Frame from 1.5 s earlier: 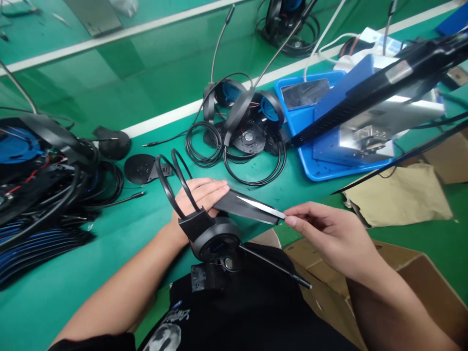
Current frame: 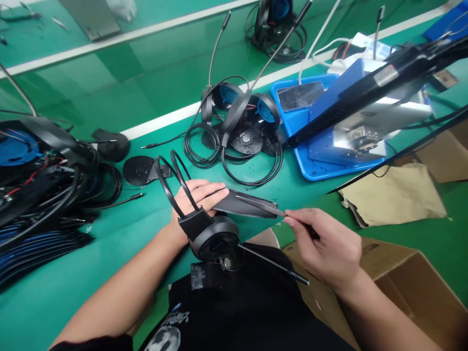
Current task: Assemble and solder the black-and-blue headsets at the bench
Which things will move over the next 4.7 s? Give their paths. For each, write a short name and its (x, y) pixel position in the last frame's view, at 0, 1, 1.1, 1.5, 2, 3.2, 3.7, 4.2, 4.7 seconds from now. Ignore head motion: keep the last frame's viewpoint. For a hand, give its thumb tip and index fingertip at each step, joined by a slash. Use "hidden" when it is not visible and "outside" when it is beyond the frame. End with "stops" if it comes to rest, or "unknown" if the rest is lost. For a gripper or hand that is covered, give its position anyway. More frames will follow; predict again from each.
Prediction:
metal tweezers: (272, 210) (275, 209) (274, 209) (264, 216) (264, 213) (272, 220) (279, 225) (285, 225) (295, 226)
left hand: (217, 203)/(230, 194) (217, 205)/(229, 196) (217, 205)/(229, 196) (222, 215)/(228, 198) (221, 214)/(229, 198) (219, 217)/(229, 198) (220, 220)/(229, 200) (218, 217)/(229, 196) (216, 214)/(226, 195)
right hand: (291, 220)/(282, 221) (288, 217)/(286, 219) (289, 218)/(286, 219) (275, 222)/(273, 227) (277, 220)/(275, 223) (279, 221)/(278, 222) (287, 225)/(289, 231) (293, 226)/(294, 231) (306, 226)/(305, 233)

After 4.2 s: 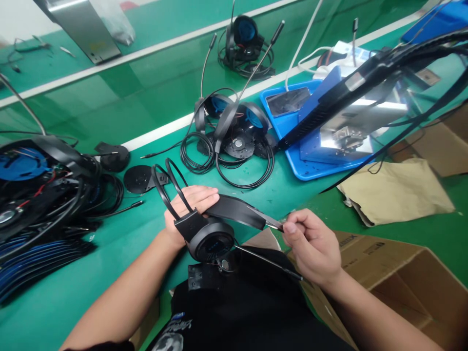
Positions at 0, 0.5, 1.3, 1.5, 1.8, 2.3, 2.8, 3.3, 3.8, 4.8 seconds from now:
metal tweezers: (277, 224) (287, 224) (263, 219) (271, 218) (272, 211) (258, 221) (259, 221) (262, 224) stops
left hand: (212, 219)/(221, 199) (209, 216)/(219, 198) (221, 211)/(235, 197) (220, 210)/(235, 198) (219, 207)/(231, 194) (220, 209)/(232, 199) (222, 211)/(231, 200) (219, 211)/(230, 199) stops
right hand: (284, 224)/(287, 230) (296, 223)/(297, 231) (269, 219)/(274, 238) (275, 216)/(276, 235) (278, 213)/(278, 229) (264, 218)/(265, 238) (264, 220)/(266, 240) (267, 223)/(268, 243) stops

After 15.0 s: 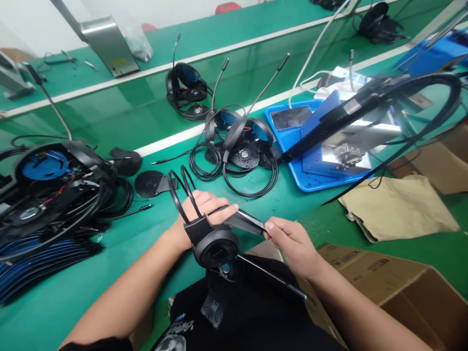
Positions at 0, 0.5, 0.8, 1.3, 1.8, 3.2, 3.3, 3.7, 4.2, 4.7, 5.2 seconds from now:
metal tweezers: (260, 225) (257, 224) (256, 224) (258, 228) (258, 229) (262, 233) (262, 233) (265, 234) (264, 230) (266, 233) (269, 234)
right hand: (265, 223)/(268, 244) (262, 222)/(269, 245) (260, 221)/(269, 245) (262, 226)/(267, 248) (262, 226)/(267, 248) (267, 228)/(267, 250) (267, 228)/(267, 250) (270, 229)/(269, 251) (268, 226)/(270, 249) (270, 230)/(271, 251) (273, 232)/(273, 253)

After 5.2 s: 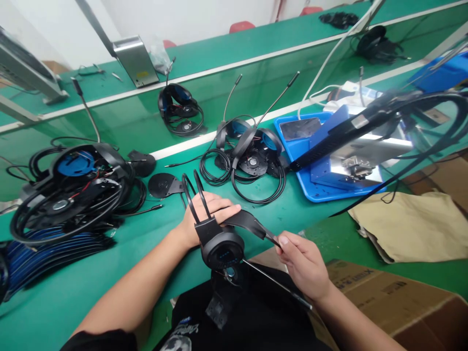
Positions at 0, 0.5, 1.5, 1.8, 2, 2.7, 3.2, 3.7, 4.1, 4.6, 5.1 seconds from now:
metal tweezers: (275, 241) (272, 240) (278, 241) (285, 229) (281, 218) (280, 230) (281, 230) (282, 230) (280, 229) (271, 225) (259, 220)
left hand: (233, 226)/(241, 211) (233, 224)/(240, 212) (224, 218)/(235, 207) (218, 217)/(229, 202) (220, 215)/(230, 201) (217, 208)/(229, 198) (223, 215)/(234, 200) (220, 209)/(234, 199) (219, 210)/(232, 199) (231, 215)/(243, 204) (235, 211)/(248, 205)
right hand: (280, 239)/(279, 261) (278, 238)/(277, 259) (284, 240)/(281, 260) (294, 231)/(284, 242) (289, 227)/(280, 236) (290, 237)/(281, 244) (289, 235)/(283, 246) (287, 234)/(279, 243) (285, 233)/(276, 239) (273, 229)/(266, 238) (267, 225)/(261, 230)

